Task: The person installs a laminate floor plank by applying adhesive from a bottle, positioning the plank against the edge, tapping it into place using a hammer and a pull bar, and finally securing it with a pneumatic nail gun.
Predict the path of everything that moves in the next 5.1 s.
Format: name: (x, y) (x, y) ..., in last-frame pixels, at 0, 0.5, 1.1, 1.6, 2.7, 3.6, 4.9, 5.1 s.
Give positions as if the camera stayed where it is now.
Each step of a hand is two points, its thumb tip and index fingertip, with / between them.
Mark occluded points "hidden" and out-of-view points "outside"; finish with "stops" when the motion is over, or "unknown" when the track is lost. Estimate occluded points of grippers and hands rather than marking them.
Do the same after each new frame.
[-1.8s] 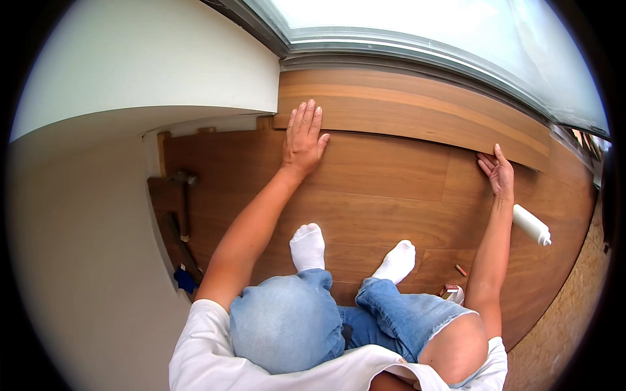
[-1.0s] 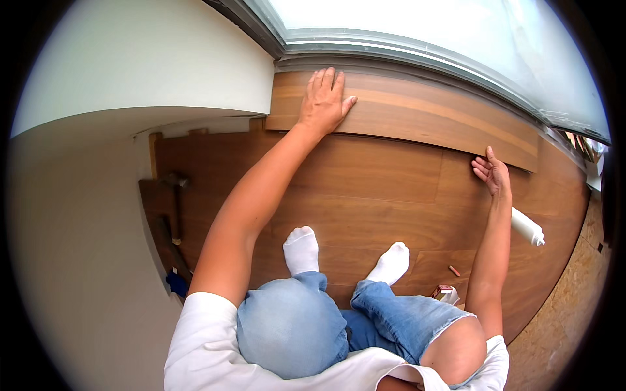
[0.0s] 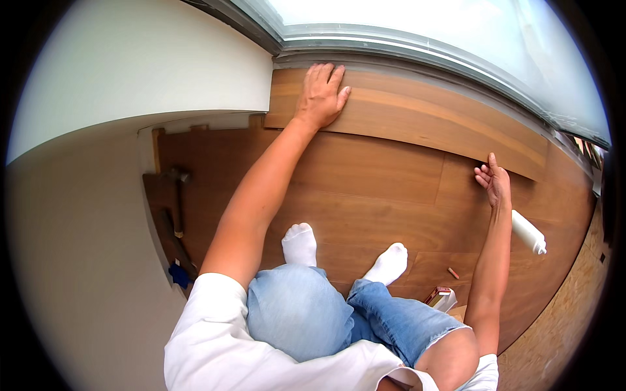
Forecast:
wooden floor plank: (411, 111) (439, 116) (433, 117) (417, 115) (408, 110) stops
claw hammer: (178, 195) (178, 195) (178, 195) (178, 195) (178, 195) (178, 195) (217, 225) (280, 217)
left hand: (353, 88)/(347, 67) (336, 91)/(334, 70) (332, 84)/(332, 69) (351, 87)/(349, 71) (279, 131)/(274, 128) (225, 155)/(222, 147) (229, 211)/(218, 202) (303, 211)/(289, 195)
right hand: (494, 155)/(487, 164) (472, 156)/(469, 165) (487, 111)/(491, 105) (500, 114)/(500, 110) (507, 112)/(506, 110) (477, 165)/(485, 154) (436, 201)/(439, 187) (363, 218)/(358, 201)

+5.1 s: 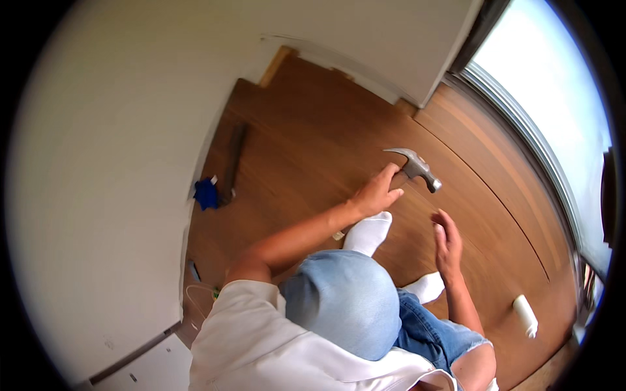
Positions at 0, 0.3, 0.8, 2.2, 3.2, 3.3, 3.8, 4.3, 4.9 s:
wooden floor plank: (509, 168) (509, 168) (509, 168) (509, 168) (495, 164) (499, 171) (505, 171) (511, 196) (510, 283)
claw hammer: (396, 182) (450, 226) (493, 261) (477, 280) stops
dark metal pull bar: (233, 164) (233, 164) (233, 164) (266, 178) (276, 151) stops
left hand: (396, 192)/(392, 171) (400, 217)/(414, 205) (222, 164)/(219, 156) (265, 177)/(255, 158) (398, 113)/(381, 109) (400, 109)/(381, 105) (388, 101)/(377, 111) (366, 134)/(368, 116) (464, 214)/(479, 183)
right hand: (437, 228)/(439, 213) (458, 211)/(462, 207) (486, 259)/(491, 252) (466, 273)/(476, 274) (512, 205)/(529, 203) (512, 205)/(528, 202) (538, 239)/(536, 240) (535, 251)/(533, 245) outside/(523, 390)

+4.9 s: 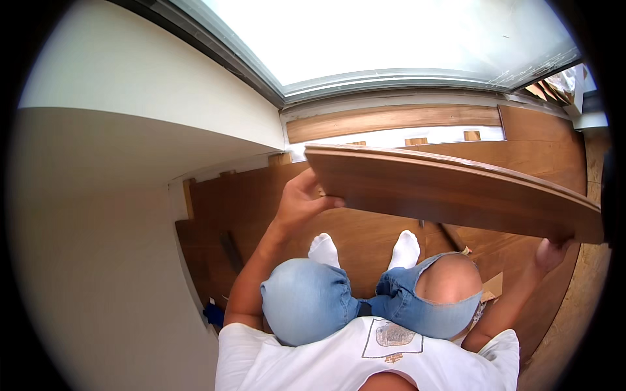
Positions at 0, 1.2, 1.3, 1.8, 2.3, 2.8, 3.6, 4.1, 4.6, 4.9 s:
wooden floor plank: (455, 193) (452, 337) (444, 323) (466, 292) (512, 369) (525, 355) (533, 386) outside hidden hidden
right hand: (570, 244)/(574, 227) outside (413, 387)/(424, 376) (446, 322)/(448, 314) (451, 383)/(445, 377) unknown

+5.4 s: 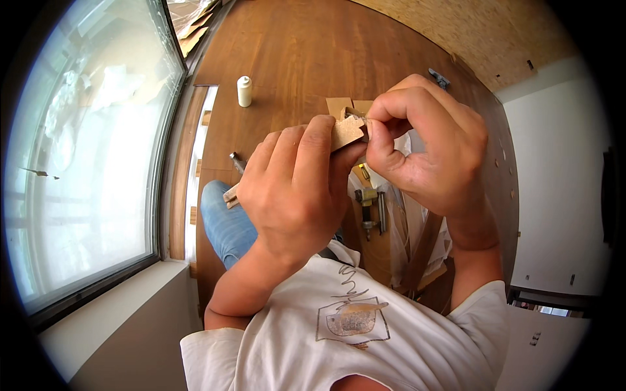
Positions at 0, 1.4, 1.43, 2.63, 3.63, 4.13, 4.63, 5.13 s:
wooden floor plank: (344, 134) (336, 128) (336, 128) (322, 134) (330, 146) (325, 148) (334, 156) (320, 170)
right hand: (386, 116)/(389, 116) (377, 115)/(375, 110) (377, 115)/(374, 110) (361, 126)/(358, 116) (366, 118)/(367, 111) (347, 138)/(352, 129) (355, 137)/(358, 134) (341, 149)/(340, 147)

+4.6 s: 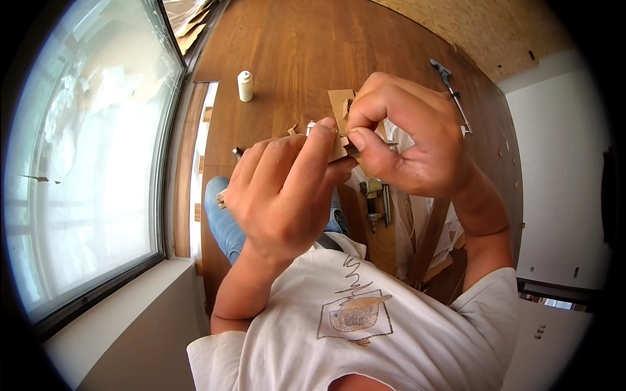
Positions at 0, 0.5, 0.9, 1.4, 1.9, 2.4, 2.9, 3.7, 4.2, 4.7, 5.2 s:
wooden floor plank: (339, 149) (326, 163) (317, 170) (320, 177) (337, 169) (337, 166) (337, 162) (329, 157) (315, 154) stops
clear tape strip: hidden hidden hidden (329, 168) (334, 156) (358, 137) (384, 128) (463, 130) hidden hidden hidden
left hand: (344, 156)/(326, 121) (330, 172)/(315, 141) (325, 176)/(311, 147) (324, 198)/(303, 163) (307, 219)/(288, 179) (281, 218)/(275, 195) (263, 227)/(263, 216) (226, 215)/(218, 200) (210, 197)/(205, 172) (225, 208)/(214, 170) (222, 207)/(217, 176)
right hand: (361, 129)/(364, 126) (347, 142)/(346, 139) (334, 153)/(343, 144) (336, 151)/(344, 153) (346, 124)/(354, 124) (369, 85)/(377, 87) (420, 71)/(423, 73) (472, 106)/(466, 98) (370, 161)/(373, 153) (375, 153)/(378, 153) (383, 143)/(385, 144)

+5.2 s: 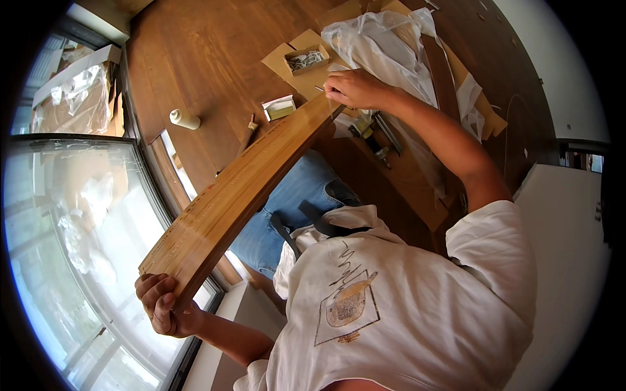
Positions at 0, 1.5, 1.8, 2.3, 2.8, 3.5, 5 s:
wooden floor plank: (245, 188) (264, 172) (264, 168) (271, 169) (274, 183) (271, 184) (269, 196)
clear tape strip: hidden (398, 58) (408, 57) (426, 62) (434, 83) (385, 111) (349, 157)
left hand: (188, 309)/(170, 292) (184, 316)/(186, 316) (176, 318)/(173, 314) (155, 316)/(147, 308) (129, 301)/(123, 287) (128, 310)/(117, 290) (147, 332)/(132, 311)
right hand: (331, 93)/(335, 91) (412, 7)/(416, 9) (434, 6)/(437, 9) (464, 25)/(468, 28) (476, 49)/(482, 51) (390, 98)/(386, 95) (335, 149)/(339, 148)

